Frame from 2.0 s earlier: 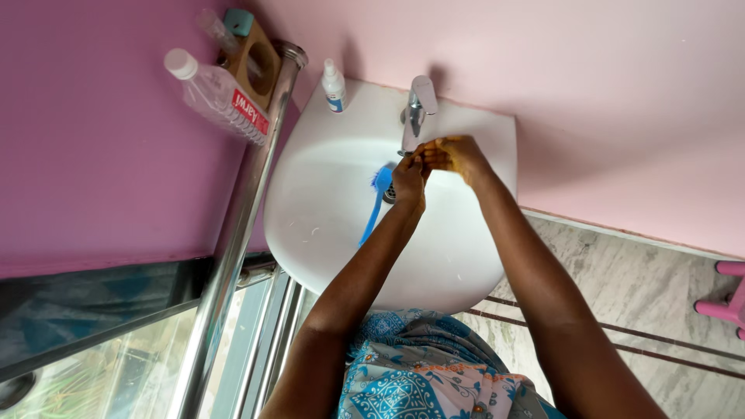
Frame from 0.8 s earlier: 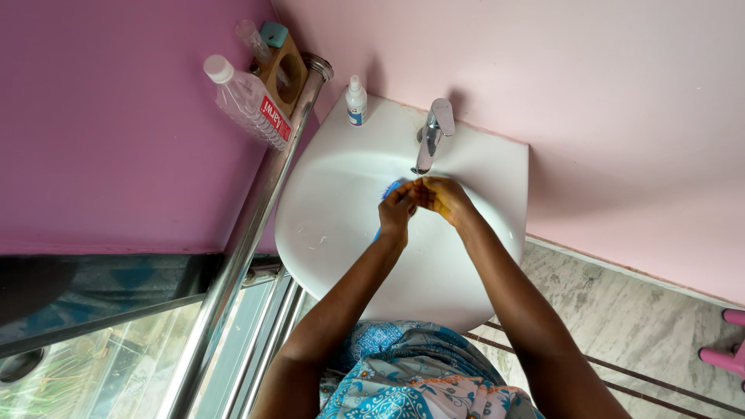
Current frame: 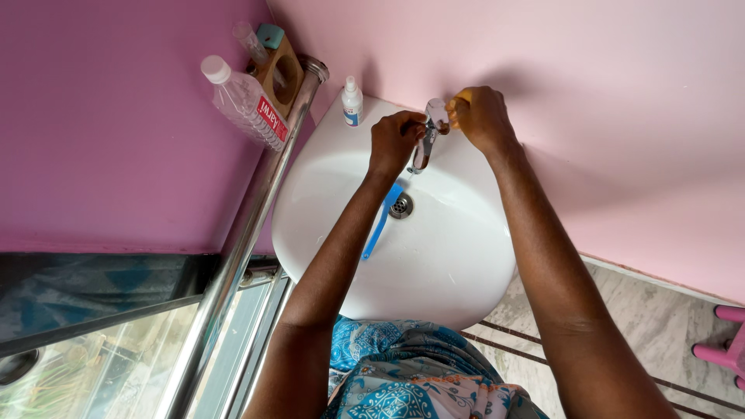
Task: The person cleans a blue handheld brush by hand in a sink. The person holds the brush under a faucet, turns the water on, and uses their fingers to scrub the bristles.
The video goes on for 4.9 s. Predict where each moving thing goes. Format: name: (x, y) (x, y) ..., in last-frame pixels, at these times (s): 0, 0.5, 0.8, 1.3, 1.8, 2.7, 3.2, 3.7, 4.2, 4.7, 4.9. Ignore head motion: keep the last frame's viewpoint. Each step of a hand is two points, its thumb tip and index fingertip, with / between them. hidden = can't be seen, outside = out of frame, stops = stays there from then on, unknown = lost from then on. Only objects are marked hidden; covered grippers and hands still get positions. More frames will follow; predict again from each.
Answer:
small white spray bottle: (352, 102) (352, 102) (352, 102) (352, 102) (338, 112) (360, 160) (399, 160) (436, 176) (471, 190) (459, 232) (444, 250)
left hand: (419, 125)/(423, 119) (403, 148)/(406, 142) (399, 157)/(405, 154) (345, 139)/(348, 129) (322, 125)/(317, 104) (349, 166)/(345, 161) (393, 168)/(388, 160) (433, 183)/(427, 174) (466, 203)/(459, 189) (461, 237)/(450, 228) (449, 250)/(438, 238)
right hand: (457, 105)/(449, 111) (445, 112)/(447, 127) (423, 111)/(423, 129) (355, 143)/(358, 131) (331, 128)/(338, 108) (357, 166)/(354, 171) (401, 171)/(400, 172) (442, 186)/(437, 189) (477, 205)/(467, 207) (472, 236)/(457, 240) (459, 254)/(445, 254)

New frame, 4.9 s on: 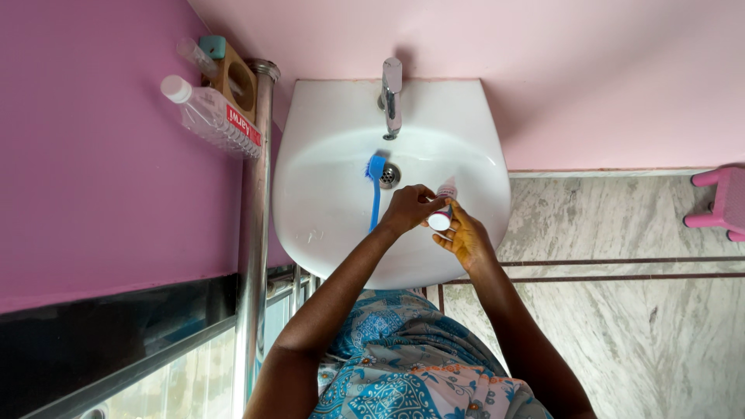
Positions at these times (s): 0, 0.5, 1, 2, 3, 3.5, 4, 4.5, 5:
small white spray bottle: (443, 206) (405, 219) (340, 212) (380, 148) (458, 150) (473, 186) (425, 236) (361, 221) (340, 169)
left hand: (448, 202)/(435, 195) (406, 218)/(394, 216) (336, 216)/(331, 217) (376, 152)/(376, 153) (459, 152)/(447, 153) (470, 189)/(457, 189) (431, 223)/(407, 231) (362, 228)/(345, 229) (333, 176)/(326, 179)
right hand: (459, 203)/(446, 208) (416, 214)/(407, 221) (350, 209)/(344, 214) (390, 140)/(379, 152) (471, 144)/(458, 153) (486, 186)/(471, 191) (436, 223)/(421, 231) (368, 222)/(359, 226) (347, 163)/(341, 170)

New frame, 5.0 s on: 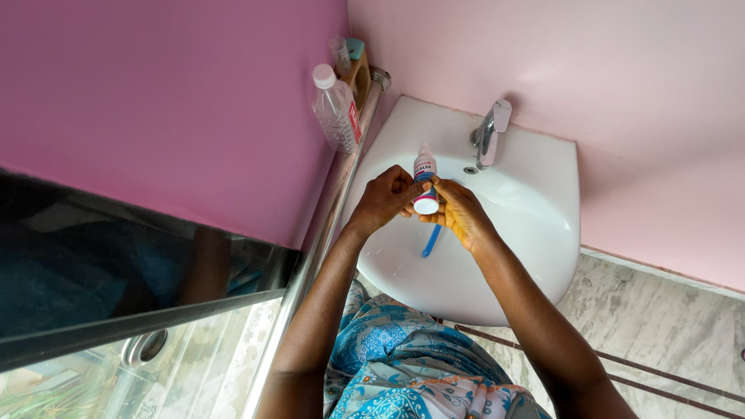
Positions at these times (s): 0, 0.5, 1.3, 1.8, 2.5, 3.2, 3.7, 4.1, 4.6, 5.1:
blue scrub brush: (435, 233) (435, 233) (435, 233) (435, 233) (454, 208) (453, 197) (462, 164) (488, 177) (514, 175) (552, 178)
small white spray bottle: (425, 182) (434, 115) (439, 101) (445, 97) stops
left hand: (426, 186)/(413, 188) (430, 138)/(425, 120) (434, 119)/(430, 98) (441, 144)/(441, 136) (447, 222)/(442, 217) (446, 218)/(443, 214) (454, 180)/(451, 177) (480, 193)/(478, 191) (504, 189)/(502, 188) (537, 192)/(533, 190)
right hand: (438, 178)/(427, 183) (433, 135)/(440, 113) (436, 117)/(446, 94) (448, 153)/(449, 136) (448, 228)/(446, 229) (452, 227)/(451, 221) (457, 188)/(455, 184) (481, 203)/(479, 199) (505, 199)/(501, 195) (538, 202)/(534, 199)

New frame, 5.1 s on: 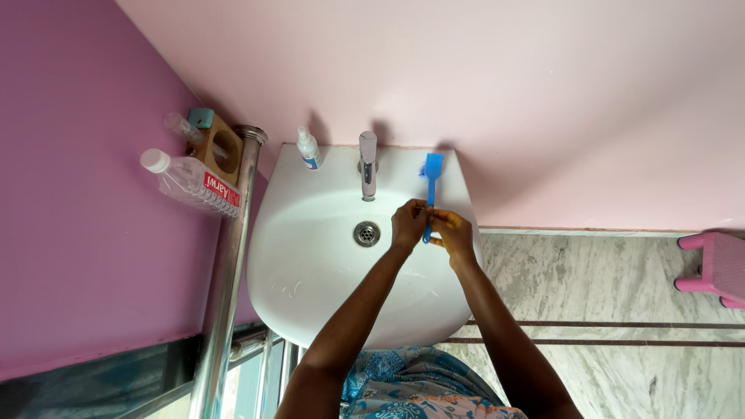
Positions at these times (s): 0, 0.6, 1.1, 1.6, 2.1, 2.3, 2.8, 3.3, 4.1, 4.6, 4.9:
blue scrub brush: (432, 194) (429, 178) (408, 193) (424, 199) (425, 180) (423, 197) (421, 178) (403, 192) (405, 190) (425, 193) (376, 201)
left hand: (428, 208)/(426, 206) (428, 192)/(425, 191) (409, 209)/(407, 209) (420, 216)/(418, 215) (423, 194)/(422, 194) (421, 216)/(419, 215) (421, 194)/(419, 192) (403, 209)/(403, 208) (406, 204)/(405, 204) (421, 210)/(421, 208) (376, 218)/(376, 217)
right hand: (431, 218)/(429, 215) (431, 202)/(429, 198) (413, 220)/(408, 216) (424, 224)/(420, 220) (426, 204)/(423, 201) (423, 224)/(419, 220) (423, 203)/(421, 200) (407, 218)/(403, 216) (409, 215)/(405, 212) (425, 219)/(422, 215) (380, 226)/(376, 222)

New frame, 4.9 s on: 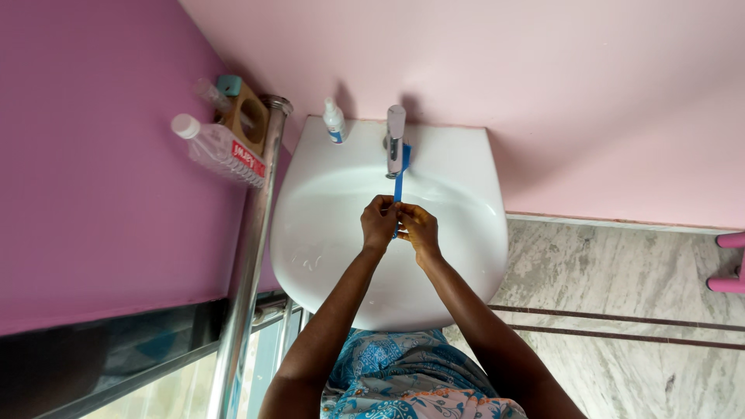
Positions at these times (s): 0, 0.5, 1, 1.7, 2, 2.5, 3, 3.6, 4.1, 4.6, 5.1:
blue scrub brush: (398, 187) (385, 185) (391, 165) (386, 171) (362, 173) (337, 199) (338, 212) (377, 207) (398, 203) (416, 186) (422, 185)
left hand: (397, 204)/(396, 204) (384, 200)/(384, 199) (394, 182)/(393, 179) (385, 198)/(383, 192) (366, 199)/(364, 194) (342, 225)/(340, 219) (340, 240)/(338, 235) (376, 234)/(374, 228) (394, 229)/(395, 223) (412, 210)/(413, 204) (419, 211)/(418, 206)
right hand: (400, 212)/(397, 209) (389, 210)/(386, 205) (396, 197)/(395, 196) (389, 207)/(388, 206) (368, 207)/(368, 207) (347, 233)/(345, 232) (345, 246)/(344, 245) (380, 241)/(379, 240) (398, 237)/(396, 236) (415, 218)/(414, 218) (420, 220)/(418, 220)

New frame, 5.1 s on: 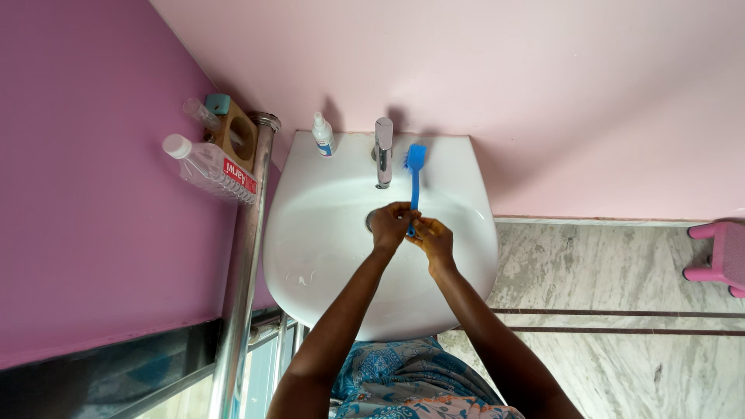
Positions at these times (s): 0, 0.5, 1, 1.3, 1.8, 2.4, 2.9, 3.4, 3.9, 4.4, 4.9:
blue scrub brush: (416, 187) (445, 188) (456, 175) (440, 199) (455, 195) (398, 220) (445, 245) (410, 229) (413, 225) (367, 224) (335, 251)
left hand: (415, 214)/(414, 208) (442, 215)/(440, 210) (453, 200)/(451, 195) (437, 229)/(435, 223) (447, 220)/(447, 214) (394, 244)/(394, 238) (434, 267)/(433, 261) (413, 241)/(410, 240) (416, 243)/(410, 238) (368, 242)/(363, 237) (343, 261)/(336, 251)
right hand: (416, 222)/(415, 223) (442, 223)/(439, 223) (452, 209)/(450, 209) (437, 237)/(435, 237) (448, 227)/(445, 228) (396, 253)/(396, 252) (432, 275)/(430, 275) (415, 252)/(414, 250) (413, 253)/(415, 251) (367, 253)/(368, 250) (340, 275)/(337, 278)

